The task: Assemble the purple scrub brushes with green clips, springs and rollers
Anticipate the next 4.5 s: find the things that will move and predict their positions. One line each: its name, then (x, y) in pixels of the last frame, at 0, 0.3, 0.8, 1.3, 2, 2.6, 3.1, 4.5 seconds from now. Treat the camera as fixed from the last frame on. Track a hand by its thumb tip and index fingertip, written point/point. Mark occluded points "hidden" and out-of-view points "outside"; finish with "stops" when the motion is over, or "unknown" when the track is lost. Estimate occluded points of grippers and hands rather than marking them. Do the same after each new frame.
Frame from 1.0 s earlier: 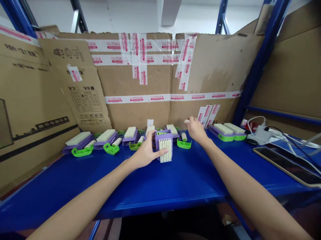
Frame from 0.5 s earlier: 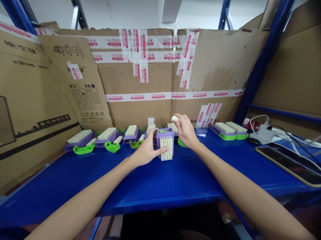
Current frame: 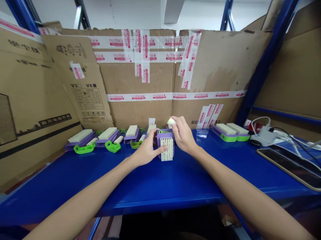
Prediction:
small white roller: (172, 121) (170, 122) (169, 123) (168, 124) (163, 128) stops
left hand: (167, 147)/(161, 130) (160, 136)/(159, 130) (157, 132)/(157, 133) stops
right hand: (173, 124)/(169, 119) (172, 125)/(168, 117) (170, 127)/(165, 118) (167, 128)/(167, 120) (165, 129)/(163, 125) (165, 129)/(163, 124) (164, 129)/(163, 124) (162, 131)/(165, 127)

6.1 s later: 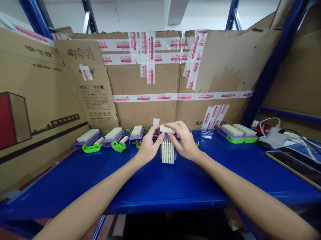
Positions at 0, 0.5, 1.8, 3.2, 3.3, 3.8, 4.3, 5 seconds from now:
right hand: (169, 134)/(162, 125) (169, 133)/(163, 127) (173, 130)/(165, 125) (172, 131)/(169, 121) (173, 131)/(169, 122) (176, 130)/(170, 123) (175, 130)/(167, 124) (173, 129)/(168, 123)

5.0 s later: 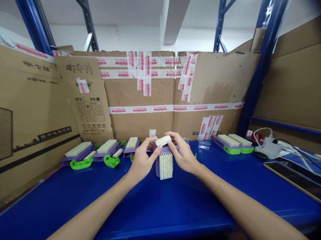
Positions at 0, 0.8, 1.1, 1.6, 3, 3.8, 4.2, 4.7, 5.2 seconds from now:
purple scrub brush with white bristles: (165, 164) (165, 164) (165, 165) (165, 165) (161, 164) (158, 164) (161, 162) stops
right hand: (169, 142)/(165, 135) (169, 142)/(165, 136) (168, 144)/(164, 137) (170, 144)/(163, 137) (167, 142)/(168, 145) (161, 150)/(165, 145) (164, 146)/(165, 140) (166, 145)/(165, 136) (166, 144)/(164, 135)

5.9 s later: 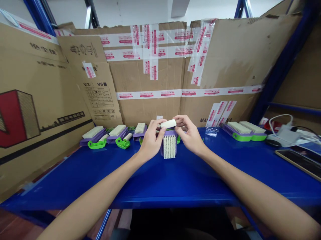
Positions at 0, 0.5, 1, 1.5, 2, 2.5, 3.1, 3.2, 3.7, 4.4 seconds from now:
left hand: (166, 127)/(167, 122) (165, 126)/(163, 121) (166, 128)/(165, 123) (166, 128)/(165, 123) (169, 131)/(165, 123) (170, 131)/(168, 125) (171, 131)/(170, 128) stops
right hand: (175, 127)/(173, 121) (174, 128)/(173, 121) (174, 128)/(173, 123) (173, 129)/(173, 124) (173, 128)/(171, 123) (173, 126)/(173, 125) (172, 128)/(168, 125) stops

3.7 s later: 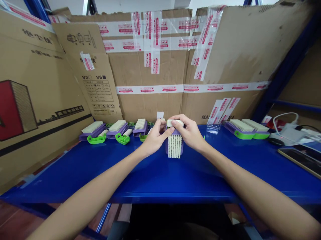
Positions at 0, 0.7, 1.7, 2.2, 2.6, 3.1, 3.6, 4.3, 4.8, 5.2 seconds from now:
left hand: (175, 128)/(169, 128) (174, 127)/(169, 126) (175, 127)/(170, 127) (176, 128)/(170, 126) (176, 129)/(175, 126) (175, 133)/(177, 130) (177, 133)/(179, 128) (177, 132)/(179, 127) (173, 129)/(172, 123) (171, 125)/(168, 120)
right hand: (171, 121)/(169, 122) (175, 120)/(171, 121) (177, 120)/(173, 119) (179, 121)/(172, 118) (176, 123)/(170, 121) (176, 125)/(169, 123) (176, 123)/(171, 121) (174, 123)/(172, 121) (173, 124)/(176, 120) (172, 125)/(175, 119)

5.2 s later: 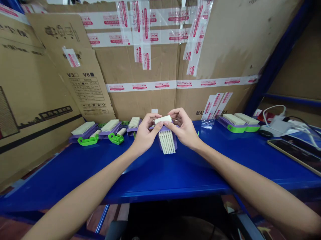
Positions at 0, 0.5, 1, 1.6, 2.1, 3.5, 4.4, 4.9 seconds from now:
purple scrub brush with white bristles: (168, 140) (168, 141) (168, 141) (166, 141) (165, 142) (163, 141) (161, 141) (160, 140)
left hand: (164, 122)/(161, 117) (164, 121)/(163, 118) (164, 121)/(164, 118) (162, 123)/(166, 116) (165, 125)/(166, 118) stops
right hand: (164, 122)/(168, 116) (165, 122)/(172, 119) (166, 122)/(174, 121) (170, 119)/(170, 118) (170, 122)/(168, 120) (169, 123)/(173, 121) (169, 123)/(174, 119) (165, 127)/(171, 121)

